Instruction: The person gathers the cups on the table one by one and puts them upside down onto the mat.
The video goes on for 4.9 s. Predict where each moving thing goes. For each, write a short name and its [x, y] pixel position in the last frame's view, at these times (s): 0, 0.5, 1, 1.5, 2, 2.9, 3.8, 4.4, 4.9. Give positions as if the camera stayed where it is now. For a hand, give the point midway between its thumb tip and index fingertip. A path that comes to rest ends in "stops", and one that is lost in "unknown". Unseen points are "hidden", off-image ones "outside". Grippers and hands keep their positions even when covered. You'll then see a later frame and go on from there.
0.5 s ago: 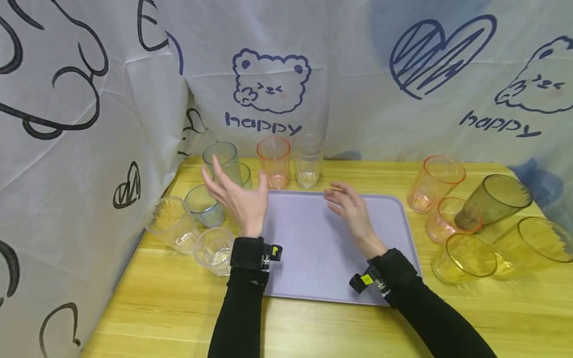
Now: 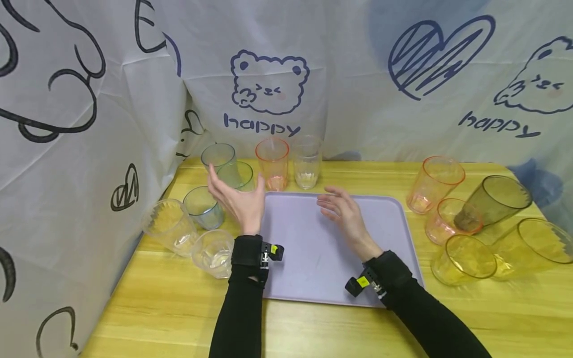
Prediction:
tall green plastic cup: [236, 185] [236, 186] [238, 185] [264, 181] [297, 187] [324, 202] [340, 208] [347, 208] [341, 208]
left hand: [237, 169] [239, 171] [240, 171] [266, 171] [296, 180] [311, 190] [326, 203] [339, 208] [335, 209]
right hand: [325, 192] [319, 195] [320, 196] [330, 196] [336, 199] [338, 193] [351, 191] [349, 191] [341, 194]

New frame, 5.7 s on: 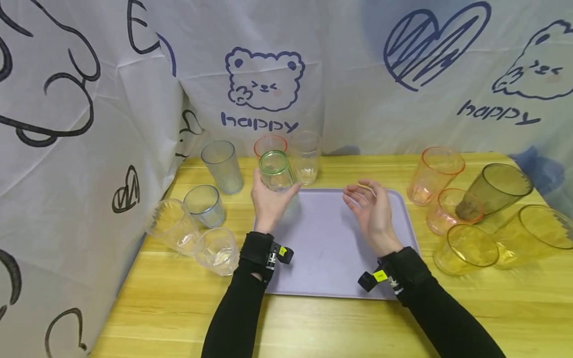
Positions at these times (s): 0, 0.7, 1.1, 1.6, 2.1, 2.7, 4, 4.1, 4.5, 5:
tall green plastic cup: [278, 178] [278, 187] [276, 189] stops
tall clear plastic cup: [305, 157] [305, 157] [305, 157] [305, 157] [305, 157] [305, 157] [305, 157] [305, 157] [307, 155] [323, 153]
left hand: [285, 175] [284, 182] [281, 190] [276, 191] [276, 188] [277, 165] [306, 160] [305, 159] [305, 155] [318, 153]
right hand: [360, 181] [350, 189] [347, 190] [344, 191] [342, 191] [347, 185] [367, 173] stops

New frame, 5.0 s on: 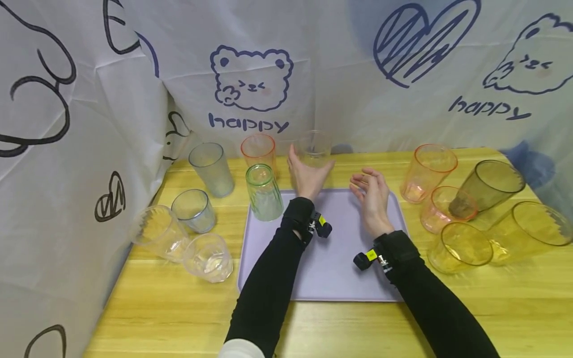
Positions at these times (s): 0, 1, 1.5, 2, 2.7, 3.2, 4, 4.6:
tall clear plastic cup: [313, 154] [323, 154] [328, 165] [328, 188] [330, 189] [336, 190] [348, 192] [351, 197]
left hand: [309, 153] [322, 150] [328, 163] [323, 180] [322, 185] [319, 182] [332, 198] [331, 200]
right hand: [359, 173] [359, 176] [354, 179] [347, 181] [347, 179] [358, 177] [361, 175] [365, 174]

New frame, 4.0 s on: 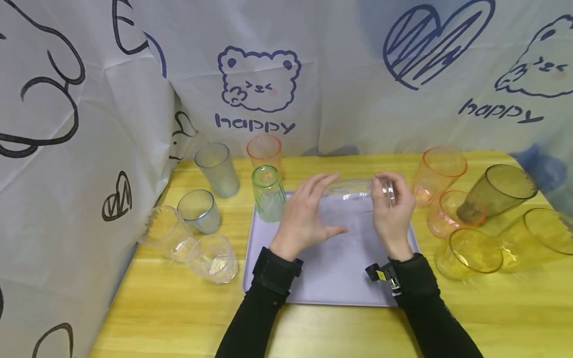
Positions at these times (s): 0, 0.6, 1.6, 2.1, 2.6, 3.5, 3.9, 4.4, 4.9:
tall clear plastic cup: [355, 195] [358, 200] [363, 195] [362, 196] [349, 195] [309, 193] [305, 194] stops
left hand: [338, 201] [338, 203] [350, 208] [343, 201] [297, 174] [264, 168] [265, 170] stops
right hand: [368, 178] [373, 177] [362, 176] [362, 176] [344, 179] [300, 179] [297, 181] [307, 194] [305, 195]

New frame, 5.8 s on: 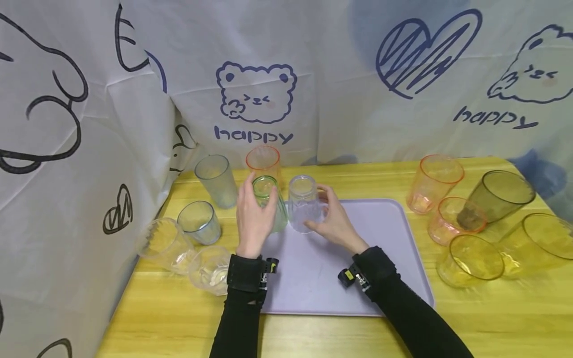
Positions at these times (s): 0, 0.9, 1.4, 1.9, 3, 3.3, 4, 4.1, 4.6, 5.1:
tall pink plastic cup: [433, 184] [433, 184] [433, 184] [430, 185] [404, 172] [403, 172] [391, 160] [388, 158] [376, 160] [357, 189]
left hand: [265, 179] [296, 174] [352, 166] [373, 173] [371, 184] [371, 184] [364, 178] [362, 176] [341, 168] [321, 170]
right hand: [308, 204] [336, 199] [377, 184] [418, 164] [394, 156] [393, 157] [391, 148] [391, 145] [390, 152] [373, 177]

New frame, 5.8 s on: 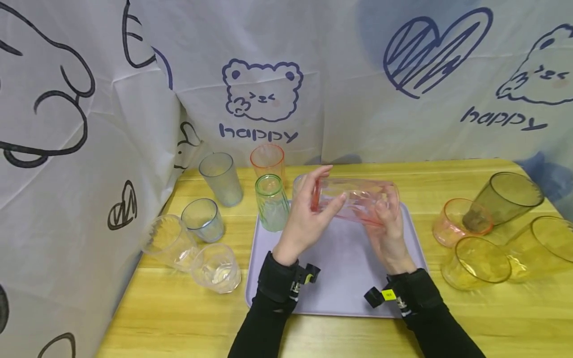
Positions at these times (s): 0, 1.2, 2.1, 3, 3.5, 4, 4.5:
tall pink plastic cup: [355, 200] [356, 206] [356, 209] [358, 192] [347, 200] stops
left hand: [335, 182] [346, 194] [353, 194] [305, 181] [305, 184] stops
right hand: [370, 190] [349, 207] [349, 209] [345, 193] [336, 198] [337, 201] [342, 205]

